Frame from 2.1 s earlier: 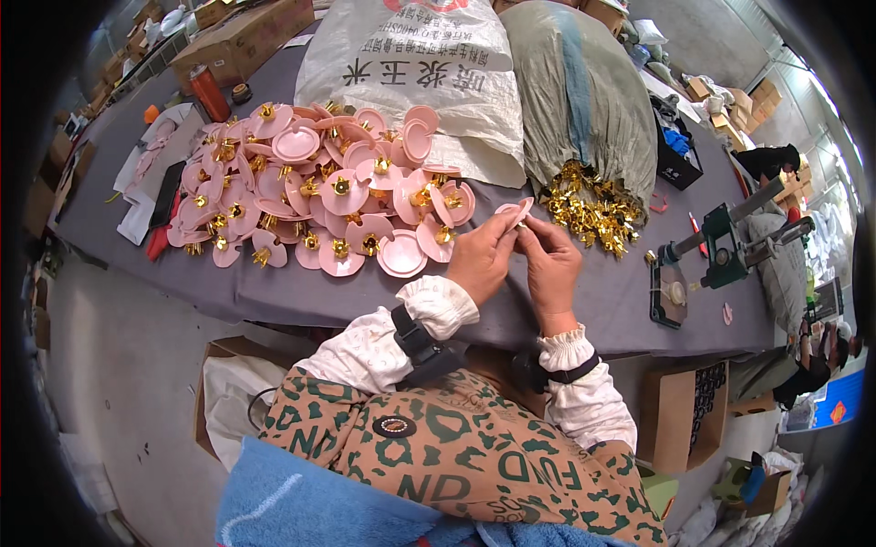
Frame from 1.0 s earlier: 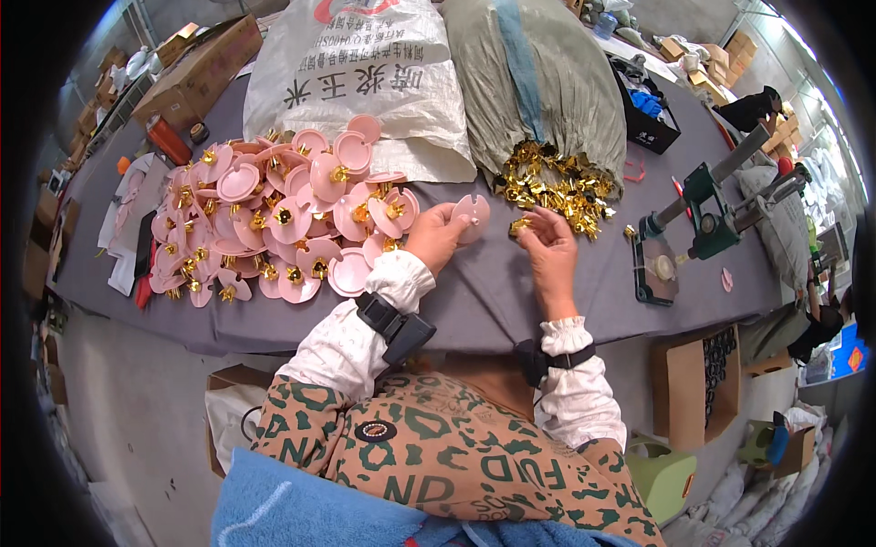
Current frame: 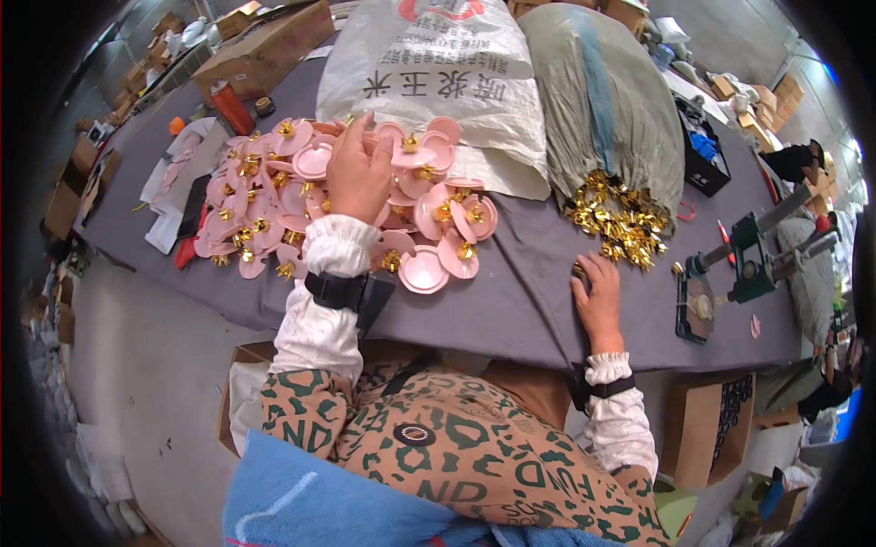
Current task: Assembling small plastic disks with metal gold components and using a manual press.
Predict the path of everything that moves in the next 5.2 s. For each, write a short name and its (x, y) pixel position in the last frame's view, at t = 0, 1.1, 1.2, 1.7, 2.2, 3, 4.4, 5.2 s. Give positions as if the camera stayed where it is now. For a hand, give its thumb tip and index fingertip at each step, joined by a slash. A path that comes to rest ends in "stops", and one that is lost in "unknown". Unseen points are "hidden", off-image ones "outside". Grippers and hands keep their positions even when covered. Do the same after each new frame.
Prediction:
left hand: (400, 144)/(393, 127) (497, 183)/(502, 177) (491, 167)/(490, 158) (477, 131)/(468, 124) (457, 162)/(456, 157) (519, 168)/(513, 163) (548, 273)/(550, 261) (519, 238)/(517, 228)
right hand: (579, 278)/(583, 259) (576, 289)/(582, 272) (575, 288)/(581, 271) (573, 293)/(580, 272) (576, 292)/(584, 271) (573, 284)/(580, 268) (567, 280)/(572, 265) (605, 261)/(616, 248)

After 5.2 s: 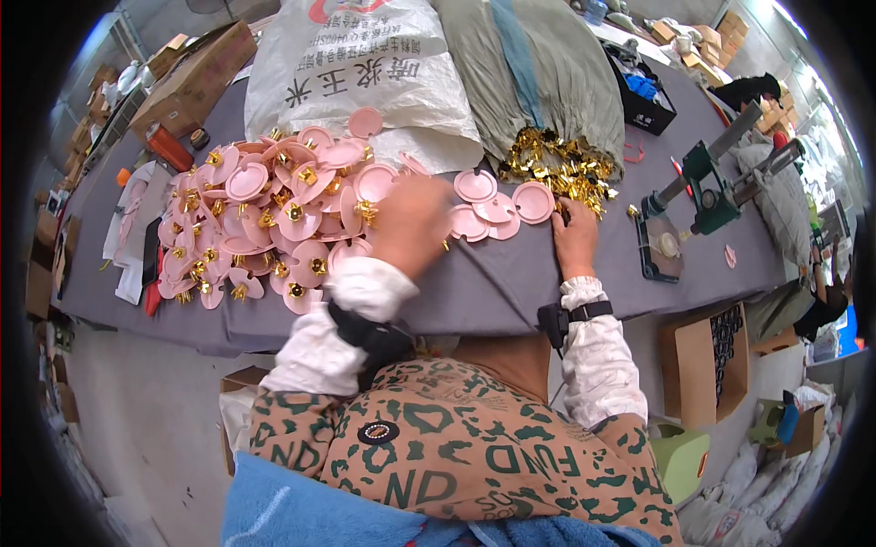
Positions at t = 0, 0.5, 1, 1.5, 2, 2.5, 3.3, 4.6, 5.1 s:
pink plastic disk: (468, 222) (478, 204) (485, 209) (487, 212) (471, 220) hidden hidden hidden hidden
gold metal component: hidden (513, 230) (492, 229) (492, 231) (482, 229) hidden hidden hidden hidden
left hand: (449, 210)/(445, 201) (466, 206)/(465, 203) (477, 216)/(477, 211) (481, 228)/(479, 220) (469, 233)/(472, 218) (451, 196)/(447, 178) (494, 243)/(496, 220) (314, 130)/(303, 114) (482, 207)/(483, 194)
right hand: (553, 216)/(562, 201) (516, 236)/(520, 222) (494, 240)/(498, 222) (499, 236)/(503, 219) (489, 230)/(482, 221) (566, 225)/(568, 210) (547, 239)/(549, 230) (547, 198)/(541, 182) (544, 210)/(548, 199)

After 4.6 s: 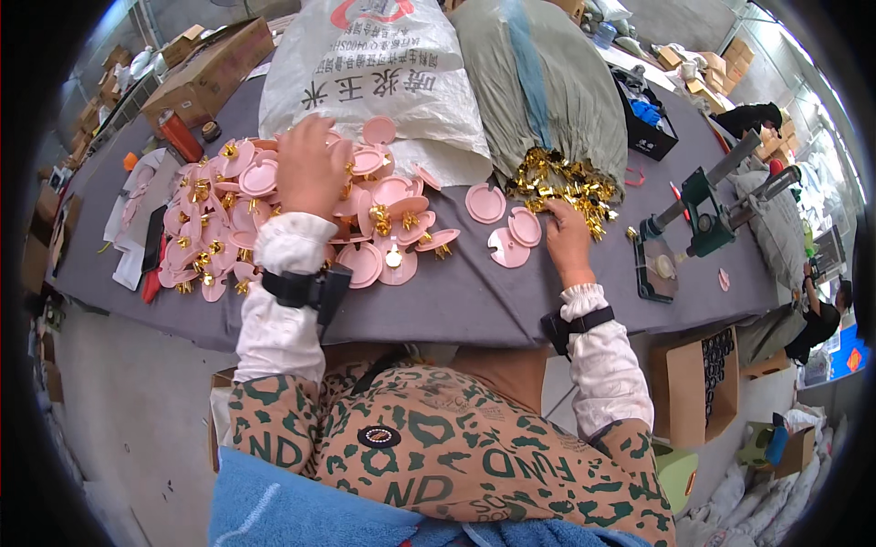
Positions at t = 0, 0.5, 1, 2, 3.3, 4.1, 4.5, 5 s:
pink plastic disk: (485, 202) (495, 202) (500, 190) (503, 212) hidden hidden hidden hidden
gold metal component: hidden (549, 228) (527, 194) (508, 232) hidden hidden hidden hidden
pink plastic disk: (524, 226) (524, 226) (524, 226) hidden (538, 218) (524, 223) (508, 219) (506, 231)
gold metal component: hidden hidden hidden hidden (573, 231) (525, 242) (515, 233) (505, 250)
left hand: (338, 134)/(328, 117) (488, 224)/(490, 211) (495, 190)/(498, 189) (491, 224)/(494, 217) (529, 224)/(529, 219) (514, 243)/(513, 234) (501, 235)/(498, 229) (494, 253)/(498, 239)
right hand: (551, 219)/(547, 203) (547, 230)/(552, 220) (536, 200)/(535, 187) (520, 230)/(515, 219) (569, 238)/(573, 231) (532, 243)/(528, 238) (519, 244)/(522, 233) (521, 241)/(517, 235)

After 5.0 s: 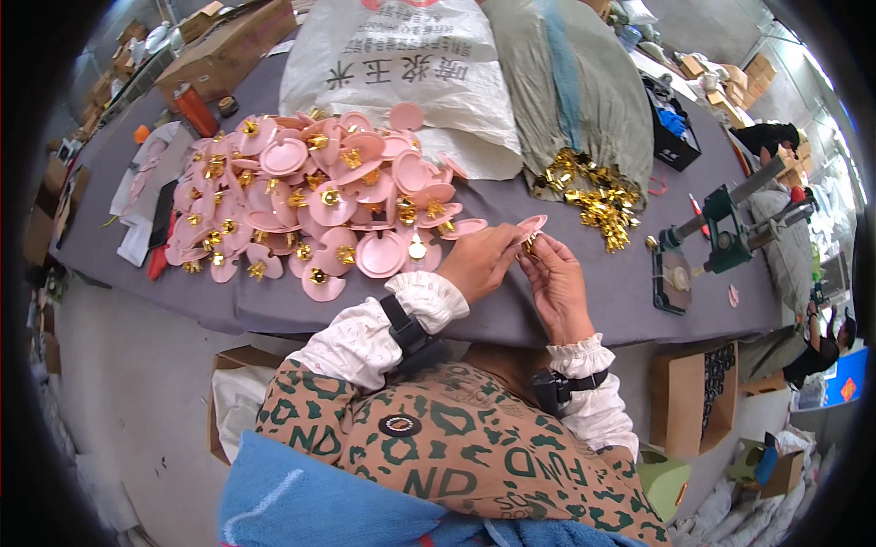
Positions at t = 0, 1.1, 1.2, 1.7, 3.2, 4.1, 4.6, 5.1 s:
green manual press: (716, 237) (716, 237) (716, 237) (716, 237) (708, 236) (670, 216) (661, 268) (572, 204)
pink plastic disk: hidden (527, 240) (510, 234) (516, 227) (430, 127) stops
gold metal component: hidden hidden (583, 226) (528, 240) (431, 124) stops
left hand: (518, 248)/(522, 235) (528, 257)/(520, 228) (515, 240)/(508, 227) (512, 245)/(513, 232) (629, 234)/(638, 224) (653, 205)/(655, 193) (628, 259)/(630, 249) (555, 184)/(556, 178)
right hand: (545, 238)/(539, 232) (586, 241)/(588, 237) (582, 234)/(584, 223) (529, 248)/(531, 230) (643, 297)/(683, 295) (637, 294)/(686, 292) (602, 342)/(643, 306) (511, 289)/(572, 260)

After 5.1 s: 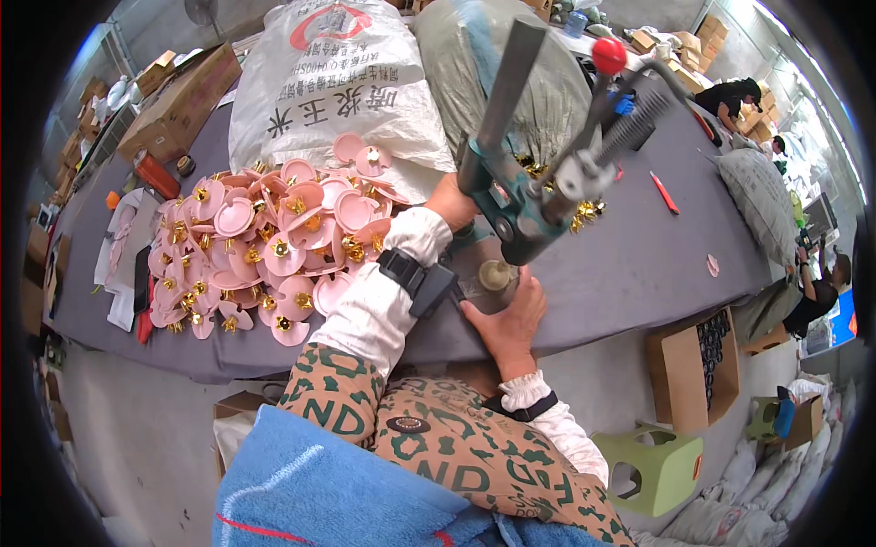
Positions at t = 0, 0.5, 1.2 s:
green manual press: (517, 212) (484, 204) (489, 189)
left hand: (497, 195)/(498, 189) (470, 196)/(462, 175) (380, 372)/(383, 363)
right hand: (470, 306)/(525, 268) (461, 328)/(485, 282) (528, 304)/(537, 306)

